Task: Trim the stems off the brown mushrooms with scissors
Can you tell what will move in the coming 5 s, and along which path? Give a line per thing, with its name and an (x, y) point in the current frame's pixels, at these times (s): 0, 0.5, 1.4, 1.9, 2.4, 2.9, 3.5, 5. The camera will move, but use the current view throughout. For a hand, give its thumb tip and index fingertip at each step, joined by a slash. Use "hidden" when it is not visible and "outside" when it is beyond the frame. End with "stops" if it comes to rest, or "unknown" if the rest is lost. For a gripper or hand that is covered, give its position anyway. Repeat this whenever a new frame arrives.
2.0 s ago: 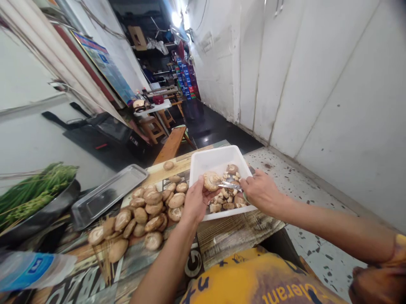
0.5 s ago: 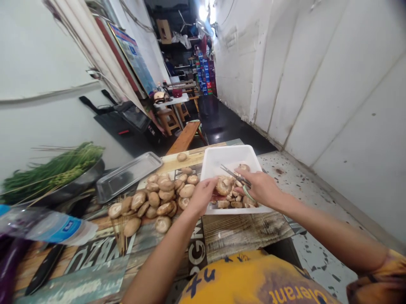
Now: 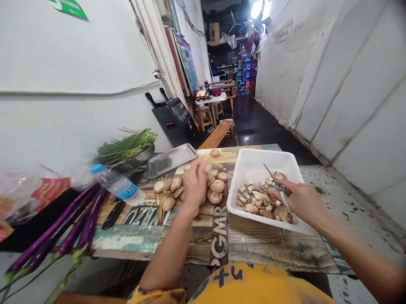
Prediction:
scissors: (279, 187) (316, 203) (322, 212) (295, 193) (287, 197) (283, 201) (285, 194) (291, 205)
brown mushroom: (280, 177) (280, 177) (281, 174) (265, 181) (266, 184) (262, 189) (264, 179) hidden
left hand: (203, 165)/(205, 164) (182, 164)/(180, 165) (288, 181)/(283, 172) (275, 193)/(269, 168) (276, 197)/(270, 178) (271, 200)/(268, 184) (266, 185)/(258, 173) unknown
right hand: (272, 189)/(276, 183) (303, 199)/(302, 197) (315, 209)/(313, 206) (300, 199)/(305, 199) (291, 208)/(300, 200) (293, 208)/(301, 209) (291, 206)/(301, 204) (285, 210)/(293, 207)

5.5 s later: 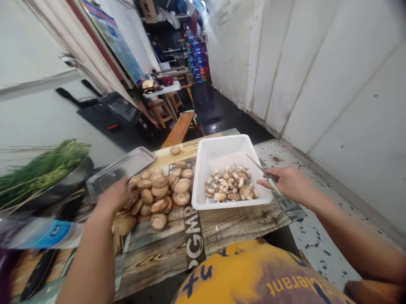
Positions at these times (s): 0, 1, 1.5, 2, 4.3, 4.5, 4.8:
scissors: (266, 175) (276, 185) (252, 177) (247, 174) (271, 184) (271, 182) (275, 186)
brown mushroom: hidden (238, 160) (226, 169) (227, 168) hidden hidden hidden
left hand: (136, 183)/(135, 182) (247, 169)/(241, 163) (226, 158)/(228, 164) (220, 163)/(229, 162) (141, 178)/(143, 175) unknown
right hand: (260, 180)/(265, 178) (266, 184)/(272, 187) (255, 182)/(261, 180) (251, 180)/(258, 178) (258, 182)/(267, 185) (260, 183)/(267, 186) (264, 184)/(269, 187)

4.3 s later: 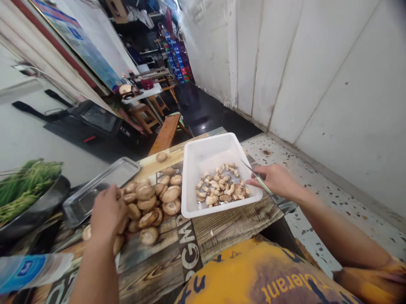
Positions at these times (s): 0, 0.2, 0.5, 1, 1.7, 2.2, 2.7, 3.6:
scissors: (259, 180) (259, 178) (263, 182) (264, 181) (245, 176) (242, 182) (243, 169) (228, 180)
brown mushroom: (239, 191) (239, 191) (239, 191) (238, 184) (219, 176) (220, 187) (207, 175) (209, 172)
right hand: (246, 180)/(255, 182) (248, 181)/(255, 182) (252, 182)/(258, 183) (254, 182)/(259, 183) (250, 180)/(258, 179) (246, 191)/(253, 181) (249, 177)/(257, 171) (229, 194)/(239, 186)

